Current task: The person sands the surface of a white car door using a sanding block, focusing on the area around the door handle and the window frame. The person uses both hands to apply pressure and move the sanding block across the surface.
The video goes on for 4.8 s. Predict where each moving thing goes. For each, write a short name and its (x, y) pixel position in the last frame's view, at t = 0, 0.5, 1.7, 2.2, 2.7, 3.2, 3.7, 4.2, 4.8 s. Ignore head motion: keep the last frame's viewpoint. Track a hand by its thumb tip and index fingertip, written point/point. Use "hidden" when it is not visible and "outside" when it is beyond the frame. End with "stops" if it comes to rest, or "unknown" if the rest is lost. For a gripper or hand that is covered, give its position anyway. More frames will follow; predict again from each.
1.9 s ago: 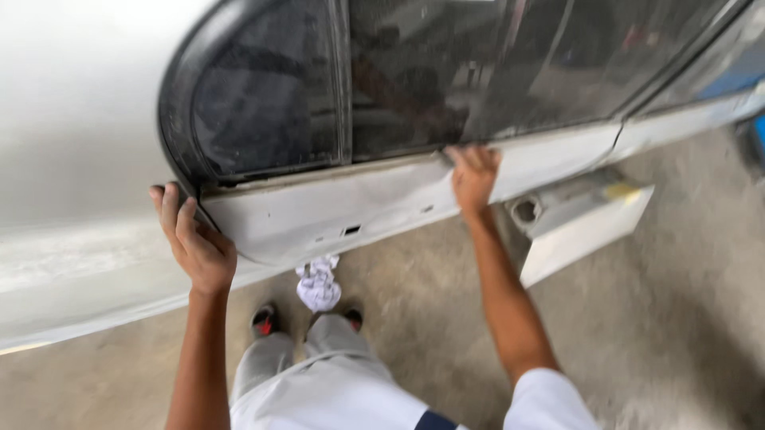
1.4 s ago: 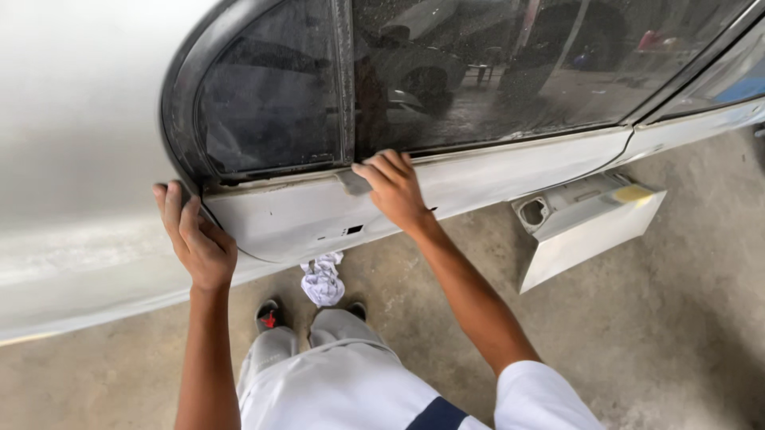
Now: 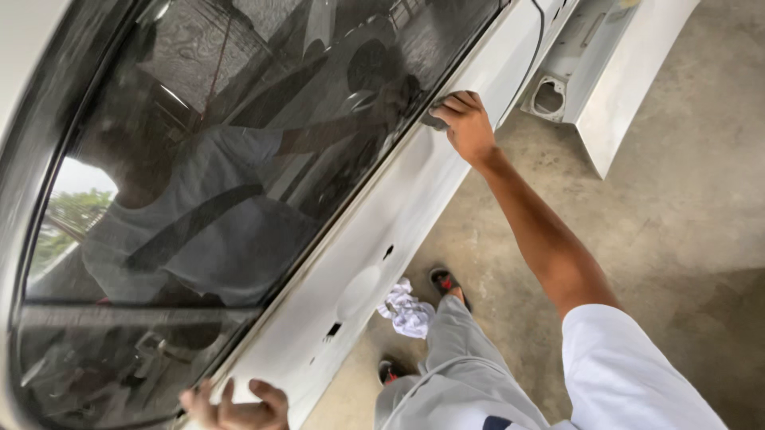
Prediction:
folded gray sandpaper: (436, 116) (443, 112) (479, 77) (484, 71) (492, 50) (488, 61) (469, 133) (456, 188) (469, 83)
left hand: (249, 375)/(229, 380) (315, 259)/(301, 260) (287, 286)/(266, 295) unknown
right hand: (418, 145)/(407, 137) (433, 127)/(432, 122) (480, 94)/(470, 78) (495, 73)/(488, 68) (491, 66)/(505, 32) (481, 86)/(496, 44) (470, 137)/(469, 138) (457, 198)/(452, 173) (472, 99)/(462, 94)

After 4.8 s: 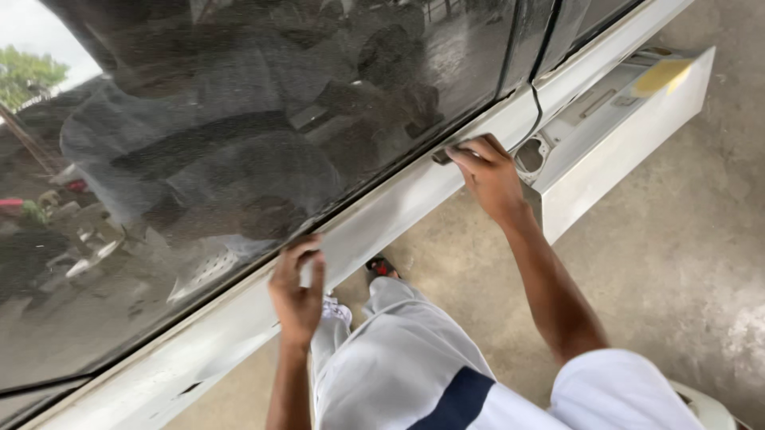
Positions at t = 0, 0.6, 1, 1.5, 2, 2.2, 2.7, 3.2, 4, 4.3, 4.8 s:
folded gray sandpaper: (446, 154) (419, 173) (395, 194) (400, 175) (353, 188) (419, 138) (403, 150) (389, 147) (417, 136) (567, 103) (581, 169)
left hand: (324, 255)/(318, 242) (307, 254)/(308, 248) (249, 345)/(250, 333) outside outside outside outside outside (452, 298)/(444, 289) (431, 367)/(420, 363) (556, 231)/(541, 199)
right hand: (444, 171)/(434, 164) (436, 176)/(427, 168) (413, 193)/(407, 186) (407, 185)/(399, 184) (391, 174)/(382, 177) (401, 154)/(394, 159) (412, 145)/(412, 147) (427, 131)/(424, 132) (436, 132)/(438, 133) (568, 103)/(559, 101) (590, 154)/(575, 153)

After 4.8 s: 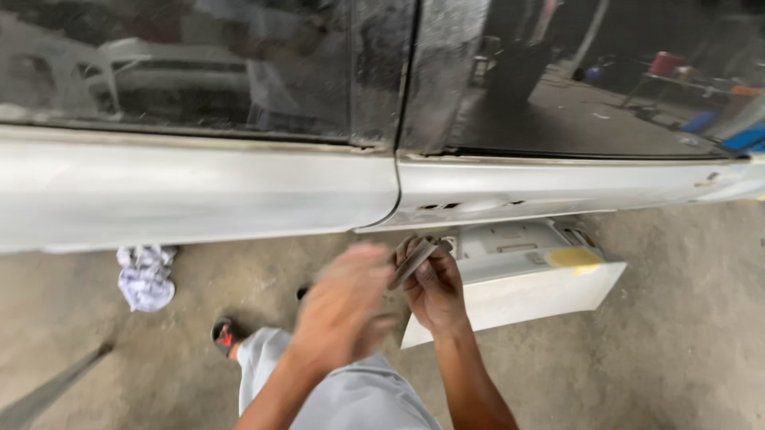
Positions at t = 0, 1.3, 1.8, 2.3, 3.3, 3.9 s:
folded gray sandpaper: (412, 262) hidden hidden hidden (374, 161) (386, 169)
left hand: (366, 310)/(363, 267) (251, 362)/(236, 345) (322, 307)/(317, 279) outside (306, 189)/(302, 155) (318, 206)/(320, 171)

